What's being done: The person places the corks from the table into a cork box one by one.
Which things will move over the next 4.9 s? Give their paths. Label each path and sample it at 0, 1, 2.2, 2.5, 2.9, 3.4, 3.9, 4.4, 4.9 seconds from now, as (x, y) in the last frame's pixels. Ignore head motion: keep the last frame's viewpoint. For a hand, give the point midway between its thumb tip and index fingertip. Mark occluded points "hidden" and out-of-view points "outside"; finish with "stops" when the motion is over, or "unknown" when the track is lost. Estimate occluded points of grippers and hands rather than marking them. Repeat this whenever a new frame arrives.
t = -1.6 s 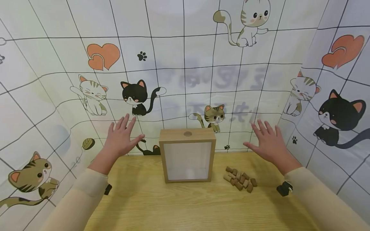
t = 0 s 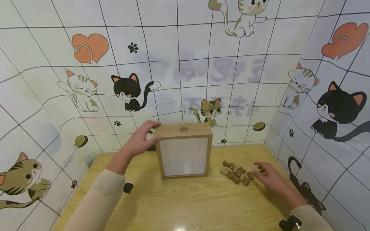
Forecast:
brown cork: (250, 176) (251, 175) (253, 172) (254, 169) (253, 164) (251, 153) (243, 144) (233, 128) (211, 121)
right hand: (255, 168) (253, 175) (255, 173) (255, 171) (255, 165) (253, 153) (244, 144) (234, 129) (214, 121)

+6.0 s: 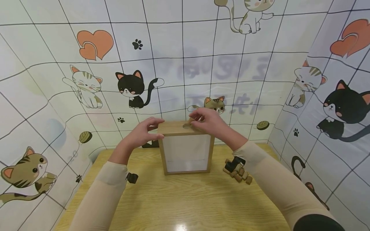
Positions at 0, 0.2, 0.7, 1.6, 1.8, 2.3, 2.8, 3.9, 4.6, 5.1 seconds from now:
brown cork: (190, 121) (188, 121) (186, 125) (187, 162) stops
brown cork: (249, 180) (249, 180) (249, 180) (249, 180) (249, 180) (249, 180) (249, 180) (249, 179) (252, 168) (251, 159)
right hand: (193, 120) (191, 121) (188, 124) (225, 131) (237, 143) (250, 168) (250, 177) (250, 180) (253, 169) (252, 159)

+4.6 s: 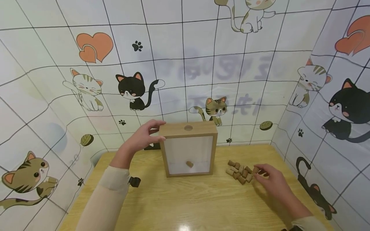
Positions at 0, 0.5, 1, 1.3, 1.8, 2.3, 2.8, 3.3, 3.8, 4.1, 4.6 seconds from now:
brown cork: (256, 170) (255, 160) (247, 153) (239, 143) (229, 127) (207, 119) (192, 120) (186, 123) (185, 125) (185, 126) (174, 168)
right hand: (256, 170) (255, 160) (250, 153) (243, 144) (233, 127) (211, 119) (195, 120) (190, 123) (189, 125) (189, 126) (192, 125)

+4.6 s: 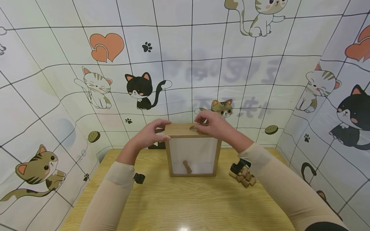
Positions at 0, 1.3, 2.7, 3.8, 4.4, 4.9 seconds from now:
right hand: (198, 126) (241, 144) (255, 172) (254, 181) (255, 183) (258, 181)

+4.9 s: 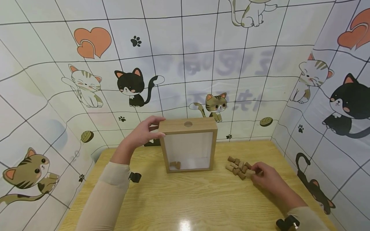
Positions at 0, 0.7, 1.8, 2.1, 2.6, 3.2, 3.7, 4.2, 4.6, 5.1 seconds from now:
light tan cork: (250, 172) (251, 164) (244, 146) (241, 139) (230, 126) (212, 117) (201, 115) (194, 117) (190, 119) (188, 123)
right hand: (254, 174) (255, 165) (248, 148) (245, 141) (233, 128) (216, 118) (205, 115) (197, 116) (192, 117) (189, 122)

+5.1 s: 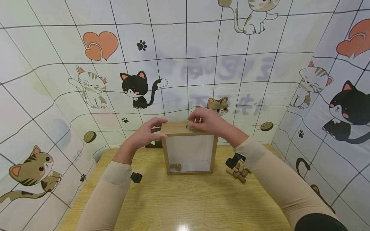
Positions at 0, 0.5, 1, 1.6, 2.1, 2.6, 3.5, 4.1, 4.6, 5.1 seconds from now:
light tan cork: (190, 125) (190, 125) (184, 163) stops
right hand: (192, 124) (192, 125) (196, 124) (212, 125) (232, 133) (246, 149) (250, 166) (249, 168) (250, 169) (253, 166)

